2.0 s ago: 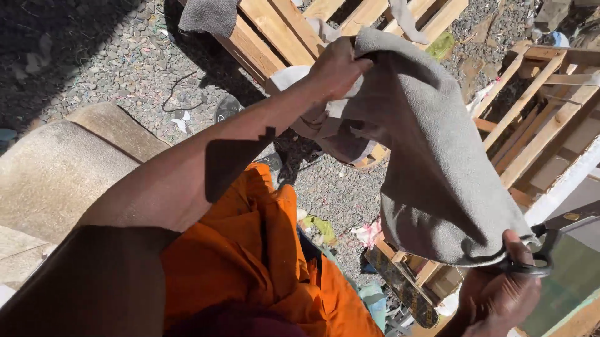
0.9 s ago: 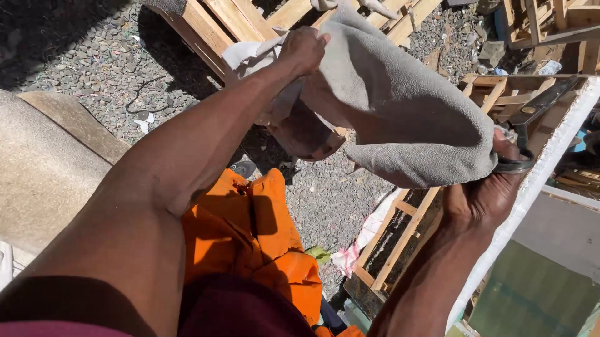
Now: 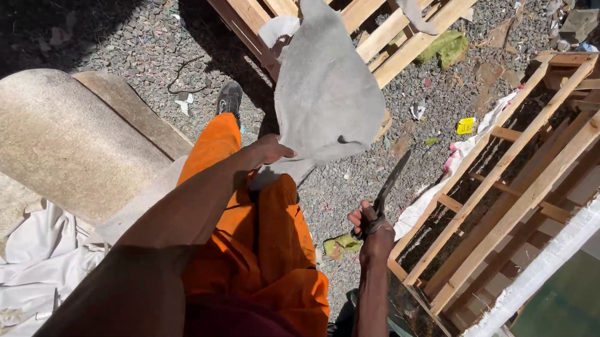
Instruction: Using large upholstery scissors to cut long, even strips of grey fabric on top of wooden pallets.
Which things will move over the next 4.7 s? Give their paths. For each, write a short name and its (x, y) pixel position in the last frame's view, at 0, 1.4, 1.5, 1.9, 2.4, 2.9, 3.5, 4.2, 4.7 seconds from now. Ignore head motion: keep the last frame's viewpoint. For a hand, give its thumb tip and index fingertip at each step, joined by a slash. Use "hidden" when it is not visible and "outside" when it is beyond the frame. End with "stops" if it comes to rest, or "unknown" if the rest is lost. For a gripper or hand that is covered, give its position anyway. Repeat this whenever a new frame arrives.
large black-handled scissors: (382, 199) (297, 233) (291, 221) (286, 212) (281, 208) (282, 213) (279, 189) (281, 170) (287, 158)
grey fabric piece: (326, 94) (322, 121) (322, 123) (318, 129) (313, 131) (310, 129) (314, 123) (317, 118) (324, 115)
left hand: (292, 150)/(278, 137) (286, 178)/(285, 179) (283, 181)/(281, 186) (274, 182)/(274, 183) (280, 190)/(271, 193) (274, 192)/(267, 194) (272, 201)/(268, 200) (269, 200)/(262, 197) (267, 202)/(262, 199)
right hand: (365, 203)/(362, 206) (311, 265)/(293, 262) (307, 247)/(281, 254) (293, 234)/(288, 248) (292, 238)/(280, 251) (288, 242)/(279, 249) (296, 214)/(268, 230) (300, 188)/(275, 208) (309, 177)/(279, 193)

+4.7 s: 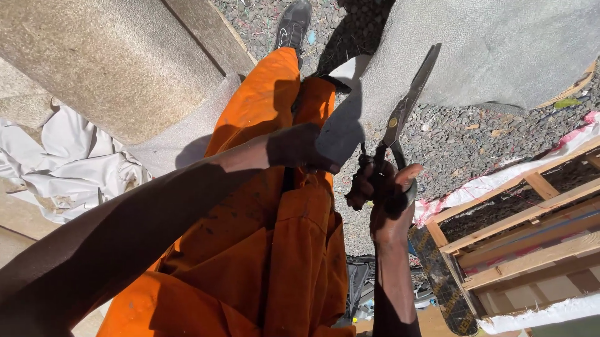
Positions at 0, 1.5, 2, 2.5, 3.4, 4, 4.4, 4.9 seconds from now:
large black-handled scissors: (394, 124) (428, 119) (448, 108) (472, 79) (503, 33) (507, 4) (501, 14) (501, 5)
grey fabric piece: (473, 54) (467, 70) (466, 65) (505, 56) outside outside outside outside
left hand: (336, 172)/(329, 165) (422, 47)/(411, 3) (415, 56)/(384, 9) (434, 66)/(385, 36) (499, 3)/(446, 26) (445, 39)/(427, 37) (456, 27)/(433, 27) (422, 25)/(400, 23)
right hand: (426, 169)/(363, 174) (418, 160)/(391, 177) (451, 146)/(413, 170) (507, 128)/(429, 144) (541, 91)/(433, 112) (551, 54)/(434, 86) (530, 62)/(443, 98) (541, 55)/(446, 96)

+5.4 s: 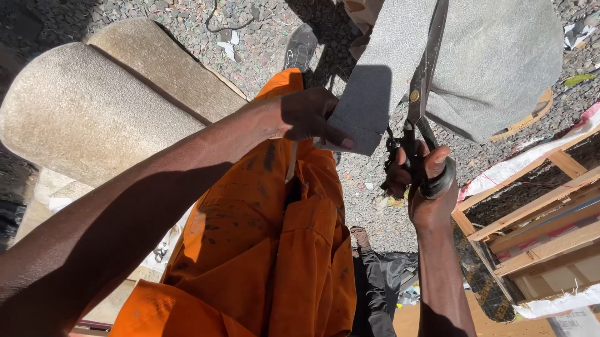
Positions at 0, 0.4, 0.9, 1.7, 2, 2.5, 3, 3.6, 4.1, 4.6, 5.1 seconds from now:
large black-handled scissors: (416, 96) (433, 87) (443, 52) (433, 62) (444, 57) (458, 5) outside outside outside outside outside
grey fabric piece: (469, 61) (475, 56) (476, 30) outside outside outside outside outside outside outside outside
left hand: (355, 150)/(339, 140) (358, 165)/(342, 152) (336, 166)/(318, 154) outside outside outside outside outside outside outside outside
right hand: (450, 149)/(393, 167) (475, 151)/(399, 147) (507, 117)/(407, 124) (473, 113)/(414, 145) (471, 114)/(420, 147) (547, 62)/(425, 107) (475, 40)/(388, 87) outside/(383, 33) outside/(401, 16) outside outside

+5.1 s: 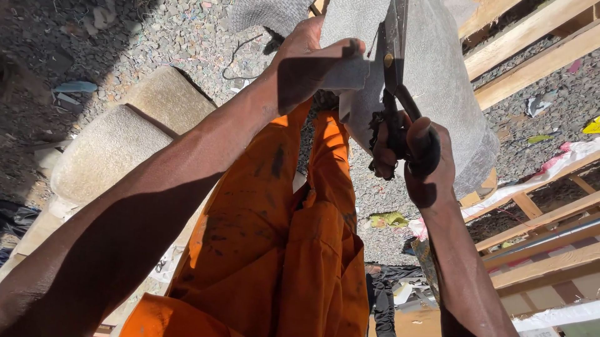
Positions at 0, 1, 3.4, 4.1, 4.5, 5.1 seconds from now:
large black-handled scissors: (391, 62) (426, 21) (451, 216) (417, 218) (335, 244) (290, 250)
grey fabric piece: (422, 80) (423, 69) (395, 118) (403, 134) (365, 126) (353, 161)
left hand: (363, 47)/(333, 23) (378, 37)/(336, 27) (338, 26)/(345, 46) (335, 99)/(317, 72) (299, 143)/(292, 102) (308, 196)/(305, 174)
right hand: (423, 126)/(378, 145) (487, 81)/(403, 116) (417, 235)/(418, 238) (411, 243)/(374, 244) (333, 267)/(305, 271) (294, 280)/(271, 274)

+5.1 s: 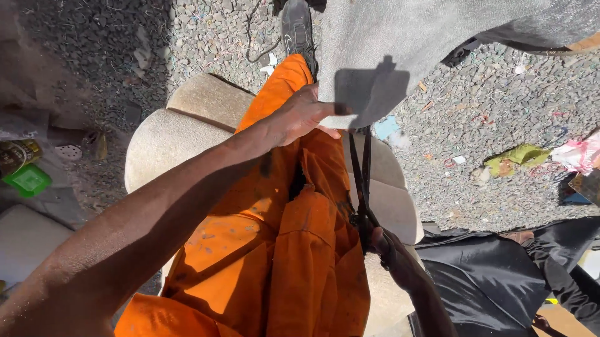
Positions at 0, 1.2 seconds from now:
large black-handled scissors: (363, 198) (354, 152)
grey fabric piece: (398, 37) (409, 29)
left hand: (353, 109)/(347, 97) (323, 98)/(324, 94)
right hand: (378, 231)/(352, 237) (368, 191)/(353, 215)

